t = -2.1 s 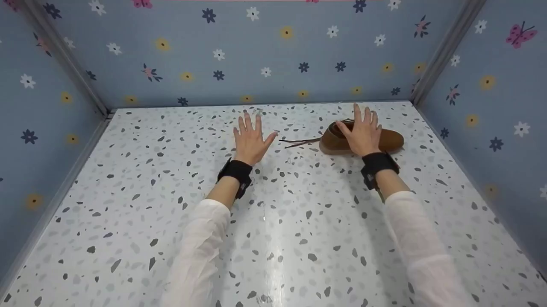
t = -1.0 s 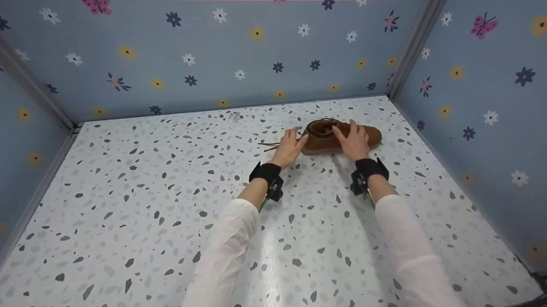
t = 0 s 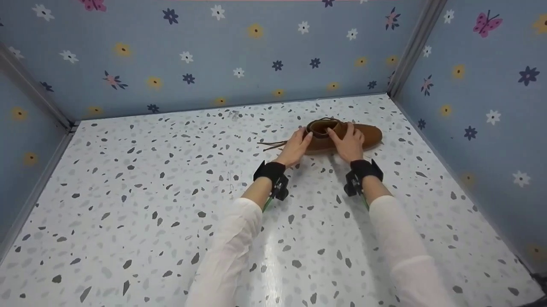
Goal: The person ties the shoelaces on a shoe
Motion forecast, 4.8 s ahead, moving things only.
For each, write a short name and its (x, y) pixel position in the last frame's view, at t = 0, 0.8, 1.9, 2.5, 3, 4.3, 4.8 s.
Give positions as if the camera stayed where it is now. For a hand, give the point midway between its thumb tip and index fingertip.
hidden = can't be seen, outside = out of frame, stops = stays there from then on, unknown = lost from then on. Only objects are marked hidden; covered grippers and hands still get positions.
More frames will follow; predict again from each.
brown shoe: (338, 138) (333, 139) (312, 146) (309, 146) (309, 145) (293, 153) (287, 155)

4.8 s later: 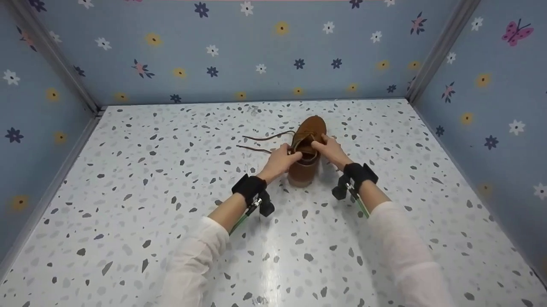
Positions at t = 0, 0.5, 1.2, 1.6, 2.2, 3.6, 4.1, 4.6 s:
brown shoe: (306, 151) (303, 153) (303, 152) (303, 152) (300, 153) (287, 160) (282, 163) (280, 166)
left hand: (291, 148) (289, 151) (288, 139) (286, 140) (283, 142) (270, 151) (264, 156) (263, 157)
right hand: (312, 134) (307, 136) (304, 143) (304, 144) (302, 143) (289, 151) (285, 153) (284, 155)

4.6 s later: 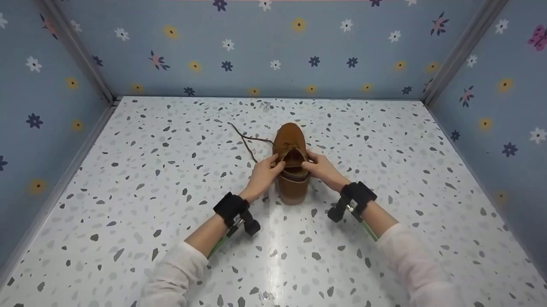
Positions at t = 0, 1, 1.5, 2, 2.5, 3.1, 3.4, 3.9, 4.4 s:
brown shoelace: (256, 139) (256, 139) (256, 139) (258, 142) (262, 143) (309, 139) (318, 139) (324, 146) (318, 157)
left hand: (275, 154) (274, 157) (262, 152) (270, 154) (274, 156) stops
right hand: (296, 152) (294, 156) (292, 144) (279, 147) (285, 134) (317, 122) (336, 124) (345, 134) (327, 149)

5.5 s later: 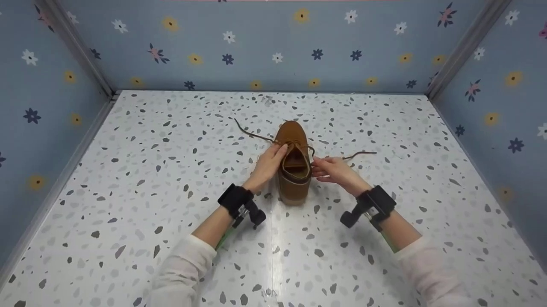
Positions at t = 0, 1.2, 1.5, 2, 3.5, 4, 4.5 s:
brown shoelace: (312, 151) (308, 147) (310, 142) (309, 137) (302, 124) (296, 117) (278, 122)
right hand: (307, 159) (303, 152) (308, 138) (309, 127) (300, 109) (285, 100) (267, 111)

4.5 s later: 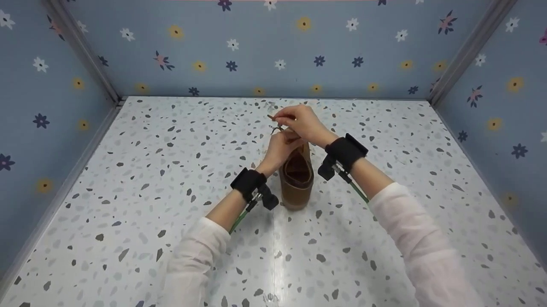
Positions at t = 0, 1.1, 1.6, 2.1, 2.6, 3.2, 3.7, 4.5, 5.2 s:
brown shoelace: (280, 127) (294, 129) (293, 132) (293, 131) (299, 125) (307, 125) stops
right hand: (270, 117) (291, 125) (288, 132) (288, 127) (292, 113) (309, 105) (317, 108) stops

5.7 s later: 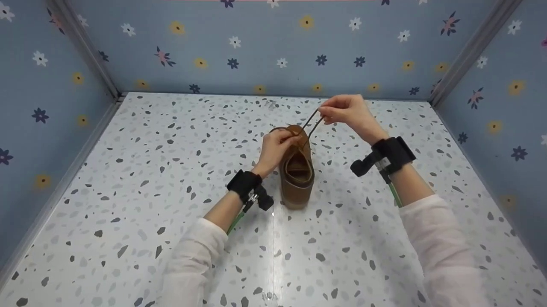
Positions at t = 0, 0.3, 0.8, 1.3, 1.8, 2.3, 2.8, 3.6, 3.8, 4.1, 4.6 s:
brown shoelace: (309, 121) (308, 121) (308, 122) (308, 125) (307, 126) (306, 130) (303, 134) (306, 135) (306, 136) (303, 140) (296, 145)
left hand: (292, 133) (291, 134) (290, 134) (290, 134) (290, 134) (290, 134) (289, 135) (289, 135) (290, 137) (287, 139) (288, 146)
right hand: (317, 106) (316, 108) (318, 117) (318, 127) (314, 135) (303, 142) (295, 146) (304, 138) (305, 134) (302, 134) (294, 137)

